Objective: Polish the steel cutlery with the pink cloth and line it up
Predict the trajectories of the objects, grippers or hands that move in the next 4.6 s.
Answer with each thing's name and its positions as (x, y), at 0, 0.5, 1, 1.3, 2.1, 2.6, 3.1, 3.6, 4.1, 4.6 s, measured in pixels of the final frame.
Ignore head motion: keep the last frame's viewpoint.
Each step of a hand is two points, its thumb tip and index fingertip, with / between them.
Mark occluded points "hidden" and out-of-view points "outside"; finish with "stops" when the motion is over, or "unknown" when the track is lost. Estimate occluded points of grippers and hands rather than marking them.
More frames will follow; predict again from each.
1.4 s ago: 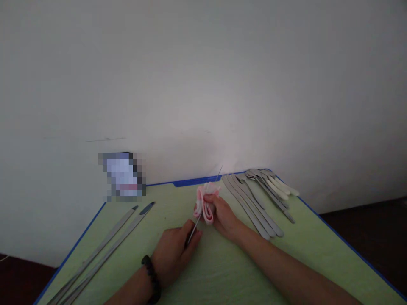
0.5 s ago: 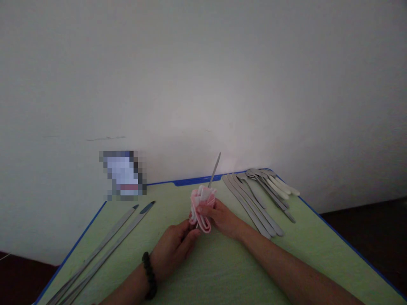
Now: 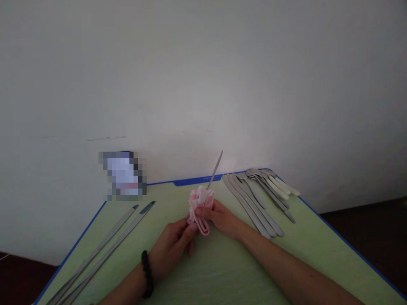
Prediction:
steel table knife: (203, 203) (203, 204) (202, 211) (201, 208) (200, 216) (198, 224) (196, 234) (197, 237) (196, 239) (195, 240)
left hand: (198, 222)/(199, 236) (199, 225)/(197, 242) (200, 226)/(188, 248) (202, 229)/(199, 243) (203, 236)/(190, 255) (203, 237)/(190, 256) (200, 242)/(186, 254) (201, 241)/(189, 252) (198, 249)/(185, 255) (201, 239)/(189, 251)
right hand: (195, 211)/(193, 216) (196, 205)/(193, 212) (200, 196)/(195, 206) (197, 204)/(193, 210) (200, 196)/(195, 208) (199, 199)/(192, 209) (202, 194)/(195, 206) (198, 202)/(193, 211) (202, 197)/(194, 205) (198, 201)/(192, 213)

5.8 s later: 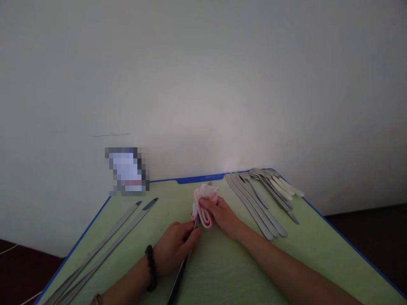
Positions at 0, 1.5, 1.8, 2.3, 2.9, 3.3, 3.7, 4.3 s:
pink and white cloth: (204, 203) (209, 199) (217, 191) (212, 196) (209, 195) (210, 196) (218, 192) (204, 208)
steel table knife: (191, 239) (200, 220) (207, 210) (204, 210) (204, 211) (208, 218) (212, 214) (208, 229)
left hand: (202, 228)/(192, 244) (204, 230)/(205, 232) (201, 235)/(206, 218) (199, 227)/(201, 208) (202, 236)/(209, 240) (210, 257)/(225, 241) (202, 258)/(223, 246) (218, 281)/(228, 256)
right hand: (199, 198)/(197, 208) (206, 190)/(203, 201) (216, 181)/(216, 179) (209, 189)/(207, 193) (206, 191)/(204, 193) (207, 189)/(205, 194) (218, 181)/(213, 183) (198, 202)/(199, 207)

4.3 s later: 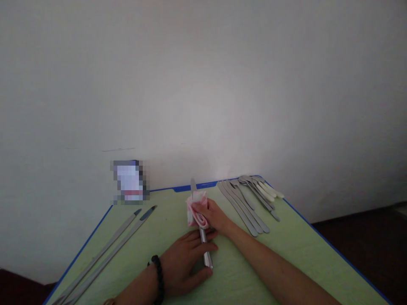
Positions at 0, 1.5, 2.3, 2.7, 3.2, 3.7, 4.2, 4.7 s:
pink and white cloth: (198, 209) (205, 198) (208, 196) (201, 204) (211, 196) (206, 199) stops
steel table knife: (202, 227) (202, 218) (201, 213) (200, 217) (204, 216) (201, 219) stops
left hand: (210, 272)/(218, 250) (197, 253)/(207, 255) (182, 247)/(199, 244) (194, 240)/(204, 241) (191, 243)/(207, 233) (198, 246)/(209, 235) stops
right hand: (192, 204)/(194, 209) (202, 192)/(200, 195) (208, 186)/(204, 190) (198, 197)/(197, 204) (211, 184)/(209, 188) (205, 189)/(202, 194) (201, 193)/(200, 200) (201, 192)/(200, 199)

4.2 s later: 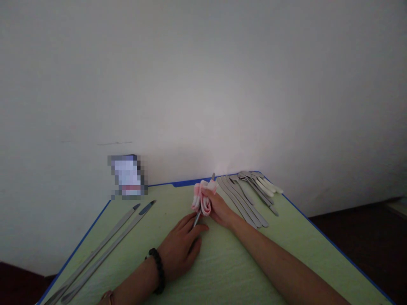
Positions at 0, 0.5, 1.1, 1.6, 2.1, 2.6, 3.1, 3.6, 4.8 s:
left hand: (197, 240)/(209, 229) (198, 240)/(210, 229) (198, 239)/(209, 220) (198, 240)/(208, 224) (199, 239)/(208, 220) (199, 239)/(208, 223) (199, 240)/(208, 227) stops
right hand: (201, 188)/(199, 195) (201, 187)/(200, 194) (206, 183)/(201, 187) (209, 181)/(200, 185) (201, 189)/(195, 195) (201, 190)/(195, 195) stops

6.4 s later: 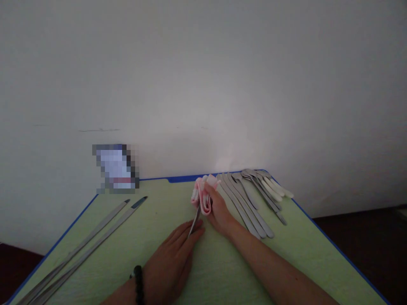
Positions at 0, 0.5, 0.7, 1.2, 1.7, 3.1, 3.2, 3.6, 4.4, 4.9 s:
pink and white cloth: (203, 192) (192, 194) (191, 197) (205, 185) (204, 189) (200, 189) (197, 188) (194, 190) (206, 192) (212, 190)
steel table knife: (197, 213) (188, 216) (188, 219) (196, 216) (195, 214) (192, 214) (190, 214) (190, 216) (196, 218) (199, 219)
left hand: (185, 252)/(206, 231) (176, 251)/(200, 228) (174, 252)/(201, 233) (177, 254)/(203, 234) (175, 253)/(200, 228) (177, 247)/(198, 226) (177, 246)/(197, 227) (177, 246)/(198, 227) (178, 247)/(199, 231) (179, 254)/(200, 233)
right hand: (205, 182)/(201, 184) (195, 194)/(195, 198) (191, 198)/(189, 200) (208, 178)/(201, 178) (210, 181)/(201, 181) (211, 180)/(208, 184) (207, 183)/(207, 184) (199, 187)/(198, 189) (209, 181)/(207, 187) (214, 178)/(213, 182)

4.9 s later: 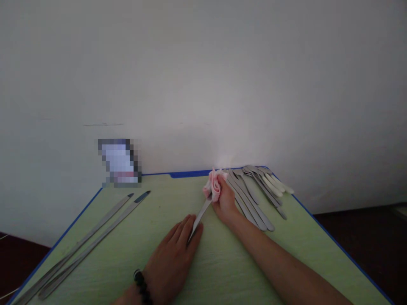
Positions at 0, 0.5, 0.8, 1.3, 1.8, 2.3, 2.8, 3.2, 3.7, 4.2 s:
pink and white cloth: (214, 185) (201, 187) (205, 186) (203, 186) (211, 184) (218, 182) (218, 180) (216, 179) (207, 185) (220, 179)
steel table knife: (201, 213) (195, 213) (198, 212) (193, 211) (195, 214) (199, 216) (188, 206) (194, 216) (195, 216) (196, 213)
left hand: (182, 245)/(203, 226) (180, 246)/(203, 226) (183, 239)/(200, 228) (188, 229)/(194, 231) (185, 234)/(196, 230) (184, 238)/(199, 224) (179, 215)/(186, 202) (190, 216)/(197, 220) (196, 221)/(201, 230) (194, 219)/(198, 228)
right hand: (216, 174)/(215, 177) (202, 179)/(199, 190) (207, 178)/(202, 182) (205, 176)/(198, 186) unknown

